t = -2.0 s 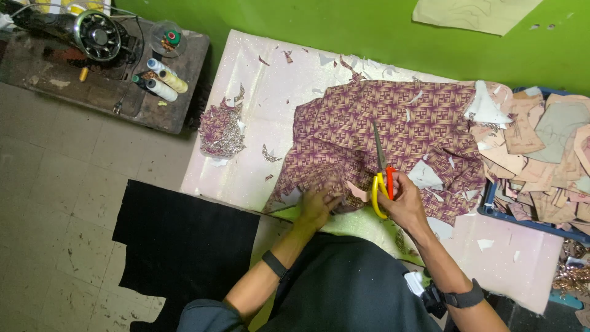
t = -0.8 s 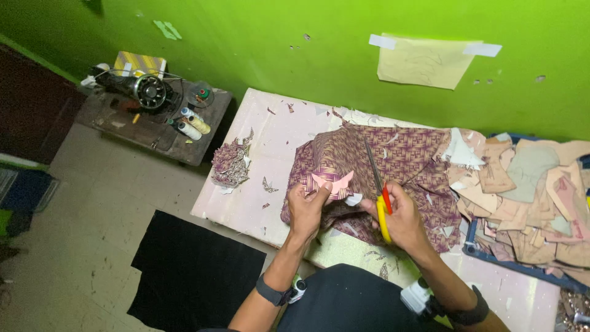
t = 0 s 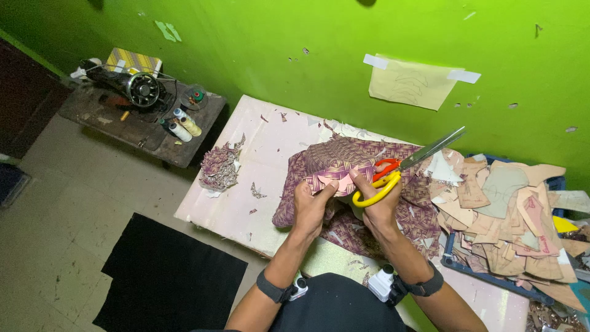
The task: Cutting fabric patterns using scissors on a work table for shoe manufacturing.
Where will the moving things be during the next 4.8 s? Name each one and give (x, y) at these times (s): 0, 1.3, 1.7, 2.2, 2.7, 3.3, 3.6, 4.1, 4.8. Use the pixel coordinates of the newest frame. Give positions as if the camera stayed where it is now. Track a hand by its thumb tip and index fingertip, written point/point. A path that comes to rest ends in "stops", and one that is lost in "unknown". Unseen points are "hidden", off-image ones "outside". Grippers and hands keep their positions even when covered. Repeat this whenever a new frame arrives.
red and yellow handled scissors: (398, 169) (405, 182) (364, 217) (362, 207) (351, 228) (350, 242) (348, 245) (350, 248) (357, 245)
purple patterned fabric: (364, 180) (366, 169) (373, 165) (381, 164) (368, 177) (376, 180) (374, 183) (375, 185) (379, 187)
small pink pattern template: (341, 184) (335, 171) (330, 154) (330, 162) (324, 188) (334, 206) (332, 211) (331, 212) (337, 212)
left hand: (336, 182)/(338, 177) (333, 175)/(335, 167) (331, 161)/(333, 153) (330, 167)/(327, 156) (326, 193)/(327, 191) (335, 211)/(334, 203) (334, 215)/(332, 208) (332, 215)/(331, 204) (336, 217)/(339, 207)
right hand: (354, 174)/(376, 169) (387, 186)/(393, 190) (364, 221)/(362, 234) (364, 210)/(350, 224) (351, 233)/(342, 248) (352, 246)/(337, 258) (353, 251)/(335, 263) (355, 252)/(342, 271) (366, 251)/(348, 268)

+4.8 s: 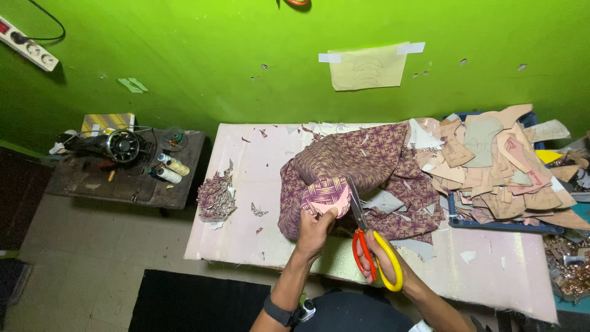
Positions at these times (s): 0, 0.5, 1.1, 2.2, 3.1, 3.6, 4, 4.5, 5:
red and yellow handled scissors: (363, 229) (373, 229) (383, 214) (374, 205) stops
purple patterned fabric: (366, 169) (365, 167) (354, 167) (347, 170) stops
small pink pattern template: (335, 204) (328, 198) (319, 201) (316, 212) (317, 211) (314, 204) (314, 204) (315, 207) (317, 209)
left hand: (336, 209)/(335, 199) (328, 203)/(327, 188) (315, 206)/(315, 186) (307, 214)/(314, 199) (311, 214)/(320, 196) (309, 206)/(315, 185) (309, 206)/(315, 188) (309, 210)/(316, 187) (311, 212)/(318, 189)
right hand: (373, 232)/(362, 253) (378, 230)/(377, 255) (394, 216)/(389, 238) (385, 208)/(391, 214) (391, 218)/(388, 211) (396, 196)/(390, 212) (397, 198)/(387, 214) (397, 198)/(380, 214) (403, 201)/(390, 218)

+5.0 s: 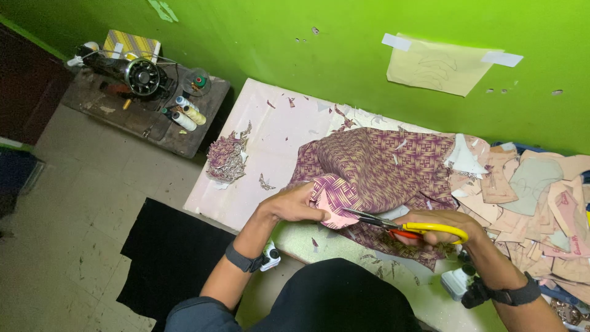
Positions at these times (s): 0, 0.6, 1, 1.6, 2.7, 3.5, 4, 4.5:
red and yellow handled scissors: (397, 225) (397, 225) (394, 224) (392, 223) (391, 224) (385, 219) (381, 221) (380, 224)
small pink pattern template: (334, 215) (336, 217) (337, 218) (340, 218) (346, 219) (354, 212) (360, 206) (365, 207)
left hand: (327, 216)/(340, 193) (328, 219)/(343, 193) (331, 220)/(344, 198) (334, 219)/(346, 201) (337, 220)/(349, 197) (346, 216)/(352, 189) (356, 213)/(359, 188) (362, 214)/(365, 190)
right hand: (434, 239)/(409, 244) (441, 241)/(418, 241) (432, 238)/(410, 238) (432, 239)/(406, 238) (410, 254)/(405, 234) (383, 237)/(393, 234) (382, 234)/(382, 238) (411, 246)/(380, 246)

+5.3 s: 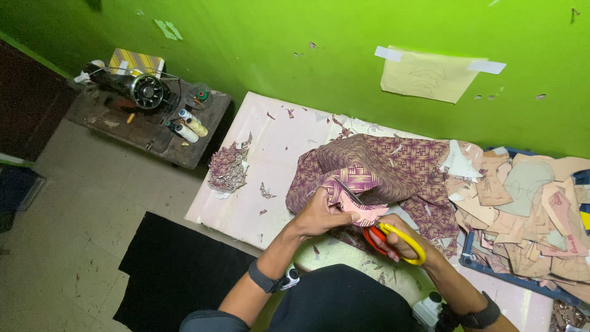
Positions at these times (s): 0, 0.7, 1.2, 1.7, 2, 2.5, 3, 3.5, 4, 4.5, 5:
red and yellow handled scissors: (376, 223) (389, 220) (386, 221) (383, 220) (375, 224) (354, 219) (369, 224) (397, 225) (437, 231) (470, 236) (515, 227)
purple patterned fabric: (380, 178) (378, 182) (378, 185) (379, 189) (378, 188) (373, 189) stops
small pink pattern template: (361, 210) (346, 230) (342, 238) (340, 240) (336, 241) (319, 235) (297, 207) (342, 220) (377, 231) (443, 261) (456, 230)
left hand: (356, 218)/(359, 197) (341, 234)/(356, 208) (335, 241)/(334, 225) (334, 242)/(341, 227) (328, 242)/(326, 228) (312, 240)/(333, 216) (291, 216)/(294, 177) (334, 223)/(332, 182) (363, 226)/(368, 204) (429, 258)/(431, 249) (455, 242)/(452, 229)
right hand: (399, 238)/(384, 245) (418, 232)/(400, 237) (421, 233)/(386, 232) (419, 222)/(400, 237) (412, 226)/(400, 238) (380, 232)/(372, 237) (345, 245)/(363, 244) (359, 225)/(373, 225) (396, 227)/(417, 230) (445, 240)/(465, 232) (472, 240)/(483, 226)

